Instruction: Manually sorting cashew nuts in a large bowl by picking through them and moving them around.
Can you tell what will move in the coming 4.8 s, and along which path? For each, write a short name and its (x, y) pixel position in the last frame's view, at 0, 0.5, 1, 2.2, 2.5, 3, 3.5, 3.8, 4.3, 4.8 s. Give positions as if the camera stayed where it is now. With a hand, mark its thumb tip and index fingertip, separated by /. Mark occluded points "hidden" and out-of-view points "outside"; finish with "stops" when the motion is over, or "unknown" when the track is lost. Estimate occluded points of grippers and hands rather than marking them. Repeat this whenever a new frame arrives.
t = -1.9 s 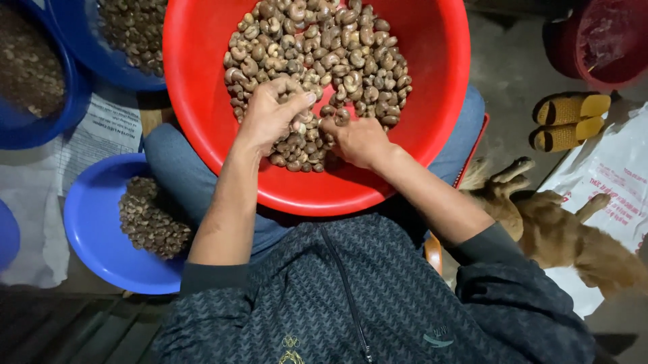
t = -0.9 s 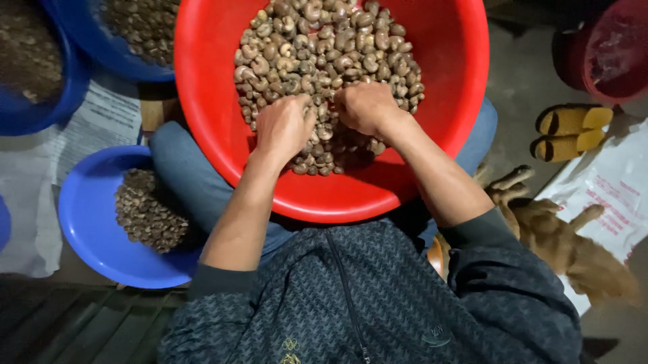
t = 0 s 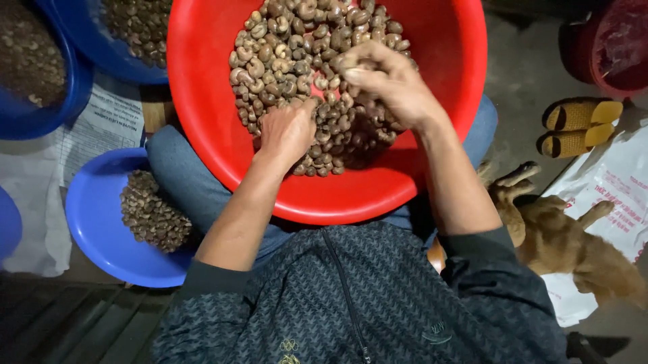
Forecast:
handful of cashew nuts: (354, 81) (395, 85) (372, 108) hidden hidden (368, 100) (356, 112) (357, 113) hidden hidden
left hand: (298, 117)/(311, 103) (317, 124)/(322, 106) (318, 87)/(314, 84) (302, 91)/(307, 90) (295, 85)/(300, 83) (307, 98)/(312, 76) (303, 125)/(303, 109) (300, 119)/(304, 111) (312, 127)/(310, 124) (311, 124)/(303, 116)
right hand: (348, 75)/(344, 59) (406, 47)/(388, 63) (364, 85)/(359, 88) (334, 114)/(329, 110) (328, 124)/(331, 114) (373, 65)/(352, 79) (351, 77)/(345, 86) (349, 82)/(346, 88) (334, 113)/(339, 107) (329, 125)/(332, 119)

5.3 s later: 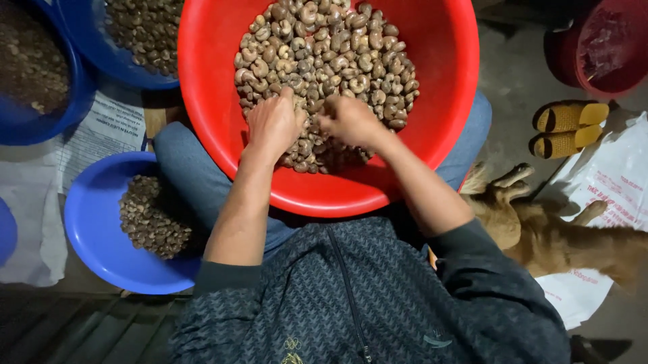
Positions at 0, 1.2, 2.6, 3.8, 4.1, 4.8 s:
pile of raw cashew nuts: (326, 77) (332, 64) (313, 77) stops
handful of cashew nuts: hidden (340, 129) (461, 172) hidden hidden hidden
left hand: (298, 110)/(290, 106) (354, 117)/(352, 107) (305, 149)/(305, 133) (301, 126)/(306, 123) (306, 139)/(312, 137) (312, 164)/(311, 154)
right hand: (318, 125)/(327, 121) (345, 82)/(328, 106) (491, 165)/(474, 170) (367, 157)/(371, 155) (354, 166)/(358, 153) (342, 148)/(347, 142)

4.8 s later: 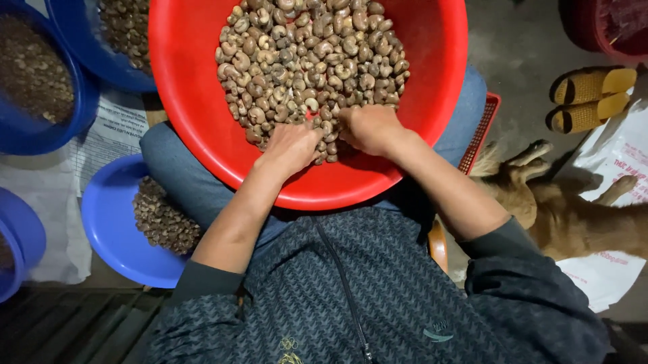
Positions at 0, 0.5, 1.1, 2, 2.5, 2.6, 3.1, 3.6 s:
left hand: (316, 153)/(314, 143) (318, 140)/(309, 132) (313, 119)/(322, 125) (320, 117)/(314, 117) (319, 148)/(314, 145) (333, 142)/(321, 137) (328, 85)/(338, 100) (299, 139)/(289, 143)
right hand: (344, 134)/(349, 127) (345, 127)/(347, 121) (346, 94)/(339, 96) (344, 138)/(351, 138) (361, 122)/(365, 110) (357, 127)/(359, 120) (340, 157)/(346, 153) (337, 162)/(341, 155)

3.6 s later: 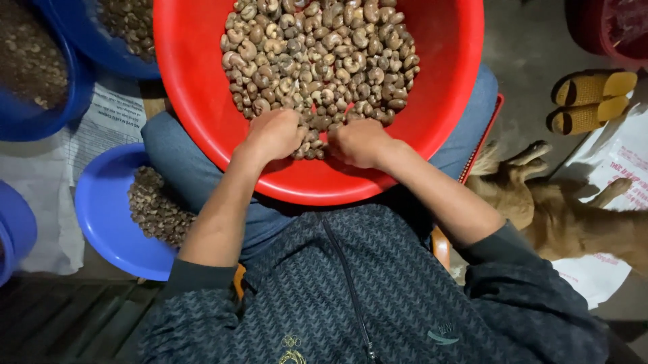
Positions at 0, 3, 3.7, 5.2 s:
pile of raw cashew nuts: (320, 67) (301, 65) (301, 65) (291, 55)
left hand: (302, 135)/(292, 139) (278, 110)/(279, 102) (277, 139)/(274, 131) (310, 120)/(313, 122)
right hand: (340, 158)/(345, 152) (434, 94)/(417, 79) (469, 140)/(485, 145) (435, 87)/(445, 60)

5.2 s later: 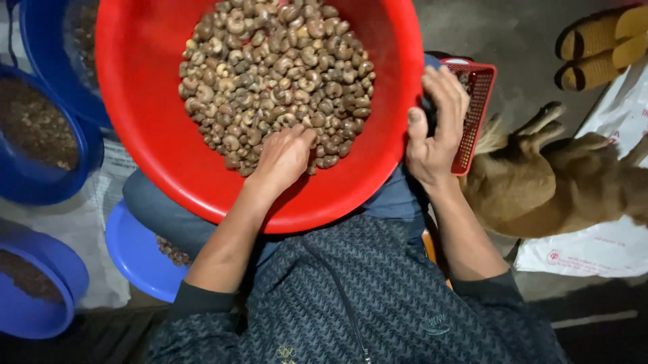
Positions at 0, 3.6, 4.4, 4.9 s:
pile of raw cashew nuts: (276, 83) (410, 11) outside outside
left hand: (305, 143)/(309, 143) (303, 102)/(305, 86) outside outside
right hand: (411, 107)/(419, 78) (408, 66)/(451, 26) outside outside

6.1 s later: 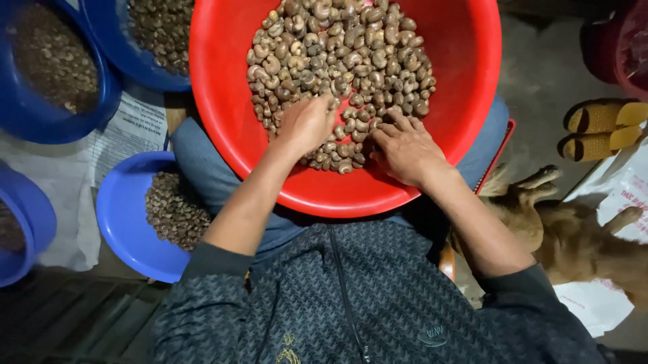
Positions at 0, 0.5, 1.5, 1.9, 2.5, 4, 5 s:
pile of raw cashew nuts: (339, 77) (336, 78) (326, 87) (327, 88) (331, 86) (331, 81) (326, 86)
left hand: (332, 115)/(332, 111) (342, 97)/(336, 89) (321, 109)/(327, 106) (329, 87)/(327, 117) (318, 71)/(324, 77) (319, 104)/(317, 104) (325, 69)/(329, 68)
right hand: (385, 168)/(378, 136) (381, 120)/(375, 105) (430, 35)/(411, 54) (403, 49)/(393, 54) (359, 104)/(350, 87) (377, 56)/(371, 80) (373, 60)/(372, 87)

